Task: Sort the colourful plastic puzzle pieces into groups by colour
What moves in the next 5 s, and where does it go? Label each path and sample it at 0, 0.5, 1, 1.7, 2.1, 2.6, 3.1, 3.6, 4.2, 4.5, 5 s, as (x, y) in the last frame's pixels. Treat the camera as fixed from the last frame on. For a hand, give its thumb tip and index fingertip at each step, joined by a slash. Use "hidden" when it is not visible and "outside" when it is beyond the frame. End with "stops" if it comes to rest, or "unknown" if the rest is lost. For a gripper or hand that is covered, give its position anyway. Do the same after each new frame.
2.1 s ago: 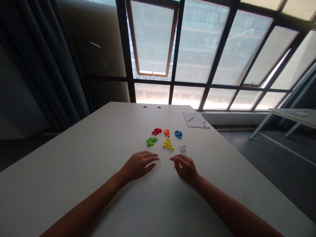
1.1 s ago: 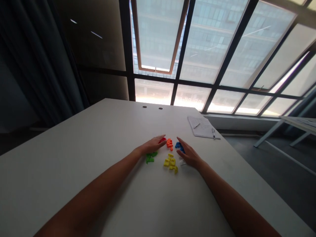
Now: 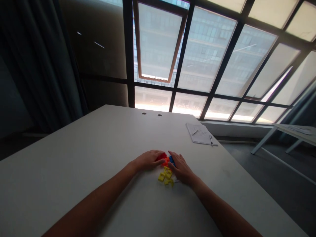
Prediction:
pile of colourful plastic puzzle pieces: (166, 169) (161, 185) (161, 186) (148, 164) (124, 160) (113, 164) (113, 164) (108, 164) stops
left hand: (165, 161)/(166, 154) (158, 203)/(164, 167) (163, 182)/(163, 161) (165, 172)/(165, 160) (140, 156)/(138, 148) (147, 152)/(145, 144) (157, 171)/(153, 156) (143, 168)/(142, 157) (151, 185)/(152, 167) (150, 185)/(152, 168) (151, 191)/(152, 168)
right hand: (168, 163)/(168, 152) (163, 169)/(160, 160) (172, 160)/(168, 155) (183, 152)/(177, 153) (179, 155)/(174, 156) (176, 156)/(172, 158) (175, 158)/(171, 160) (174, 159)/(171, 161) (170, 166)/(166, 162) (165, 175)/(162, 162) (158, 188)/(161, 165)

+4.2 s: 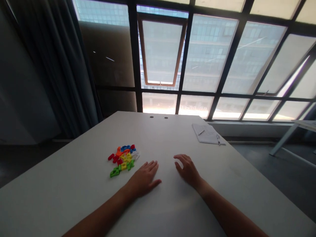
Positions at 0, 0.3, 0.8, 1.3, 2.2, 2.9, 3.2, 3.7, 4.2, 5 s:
pile of colourful plastic puzzle pieces: (124, 159) (124, 159) (124, 159) (124, 159) (125, 159) (129, 162) (141, 167) (166, 212) (166, 210) (166, 210)
left hand: (160, 178)/(160, 163) (159, 178)/(160, 164) (161, 184)/(161, 164) (160, 182)/(161, 164) (136, 149)/(133, 141) (139, 155)/(138, 146) (149, 164)/(151, 152) (180, 224)/(188, 191) (131, 173)/(134, 162) (154, 179)/(155, 176)
right hand: (176, 162)/(173, 159) (172, 169)/(169, 158) (166, 181)/(168, 162) unknown

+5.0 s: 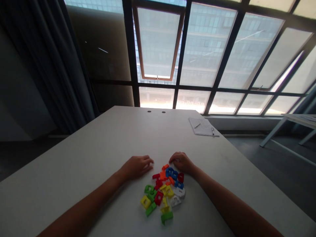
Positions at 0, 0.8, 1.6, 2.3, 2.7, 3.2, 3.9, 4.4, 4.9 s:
orange plastic puzzle piece: (165, 167) (169, 156) (181, 147) (180, 135) stops
orange plastic puzzle piece: hidden hidden (164, 174) (164, 174) (164, 174) (164, 174) (163, 176) (170, 159) (179, 150)
orange plastic puzzle piece: (163, 176) (163, 176) (163, 176) (163, 176) (163, 176) (163, 176) (163, 176) (168, 155) (167, 153)
left hand: (153, 168)/(154, 166) (147, 163)/(143, 165) stops
right hand: (175, 162)/(169, 165) (175, 159)/(169, 157) (183, 150)/(180, 147) (173, 141)/(179, 136) (175, 141)/(179, 136) (174, 165)/(167, 161) (170, 172)/(163, 179) (181, 160)/(170, 160) (185, 152)/(178, 149)

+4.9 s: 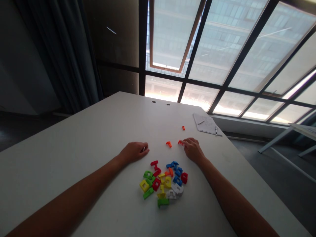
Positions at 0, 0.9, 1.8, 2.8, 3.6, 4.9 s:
orange plastic puzzle piece: (180, 143) (185, 139) (182, 127) stops
orange plastic puzzle piece: (168, 144) (168, 144) (168, 144) (168, 143) (170, 142) (182, 128)
right hand: (186, 146)/(179, 142) (186, 142)/(185, 141) (181, 132)/(182, 128) (174, 151)/(169, 145) (175, 152)/(168, 146) (176, 133)/(180, 129)

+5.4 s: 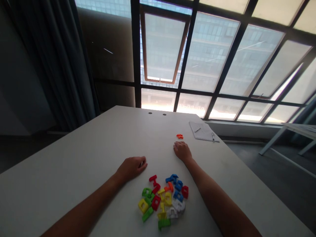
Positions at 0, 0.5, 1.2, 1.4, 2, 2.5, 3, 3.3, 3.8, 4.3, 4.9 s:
orange plastic puzzle piece: (169, 188) (169, 188) (169, 188) (168, 191) (179, 159) (178, 161) (181, 147) (177, 140) stops
right hand: (175, 146)/(174, 144) (177, 178)/(171, 175) (176, 187)/(173, 189) (173, 192)/(167, 194) (181, 161)/(177, 159) (183, 164)/(178, 162) (184, 151)/(180, 147) (179, 145)/(177, 140) (180, 143)/(179, 138) (182, 154)/(179, 151) (189, 181)/(186, 179)

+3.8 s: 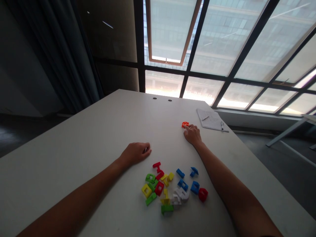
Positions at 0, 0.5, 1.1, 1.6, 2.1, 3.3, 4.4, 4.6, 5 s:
blue plastic puzzle piece: (194, 172) (194, 172) (194, 172) (192, 163) (193, 154) (197, 128) (198, 126) stops
blue plastic puzzle piece: (180, 173) (180, 173) (180, 173) (180, 173) (180, 173) (180, 173) (180, 173) (180, 173) (179, 165)
right hand: (185, 131)/(184, 126) (187, 142)/(184, 139) (194, 170)/(190, 168) (194, 161)/(191, 161) (196, 153)/(190, 152) (196, 131)/(196, 130) (190, 153)/(185, 150) (183, 166)/(179, 162) (181, 168)/(177, 164)

